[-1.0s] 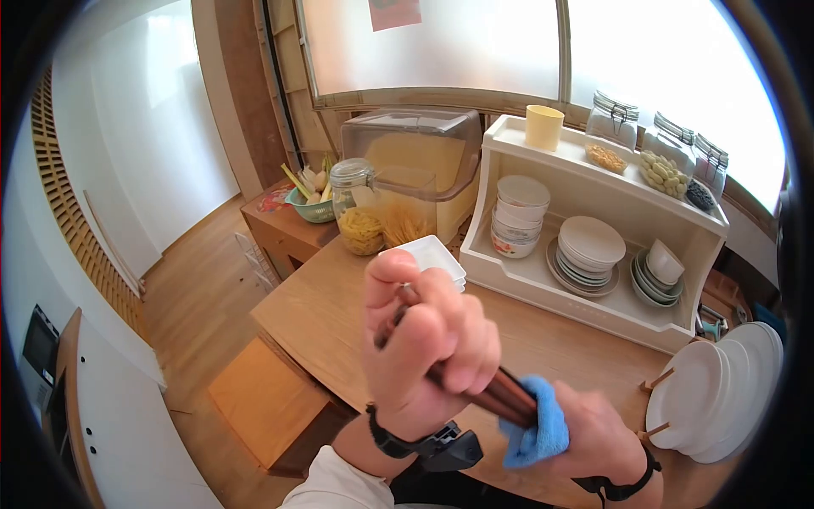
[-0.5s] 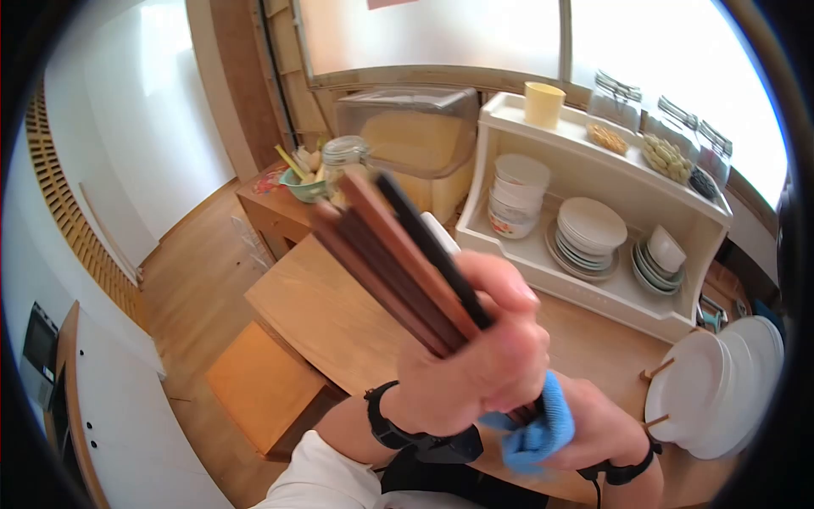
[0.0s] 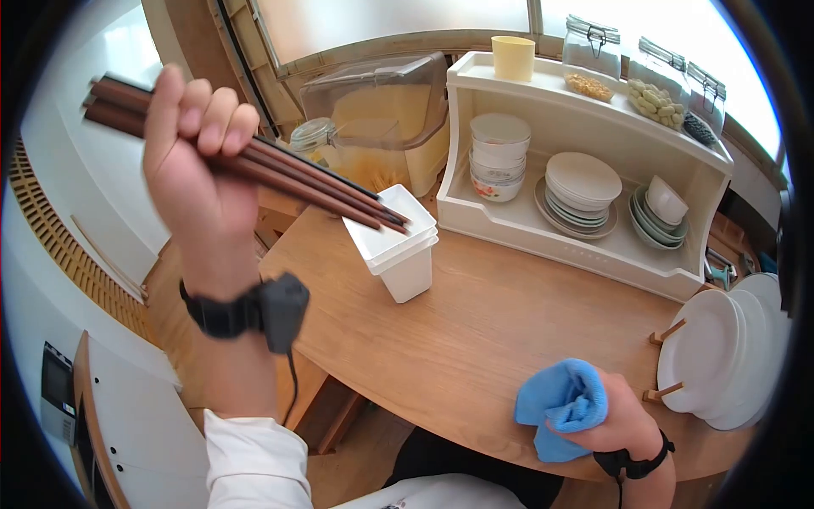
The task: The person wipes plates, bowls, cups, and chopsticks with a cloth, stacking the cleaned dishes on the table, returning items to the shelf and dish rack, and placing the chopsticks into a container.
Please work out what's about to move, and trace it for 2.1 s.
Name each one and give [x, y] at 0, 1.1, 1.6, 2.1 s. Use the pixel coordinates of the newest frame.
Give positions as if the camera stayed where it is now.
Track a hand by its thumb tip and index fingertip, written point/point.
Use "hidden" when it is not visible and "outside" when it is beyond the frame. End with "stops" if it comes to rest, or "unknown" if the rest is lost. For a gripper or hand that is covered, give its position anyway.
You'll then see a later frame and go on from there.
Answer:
bundle of dark wooden chopsticks: [254, 158] [386, 179] [408, 190] [399, 195]
left hand: [165, 74]/[175, 98] [412, 157]/[409, 169] [431, 198]/[405, 172] [366, 218]/[365, 200]

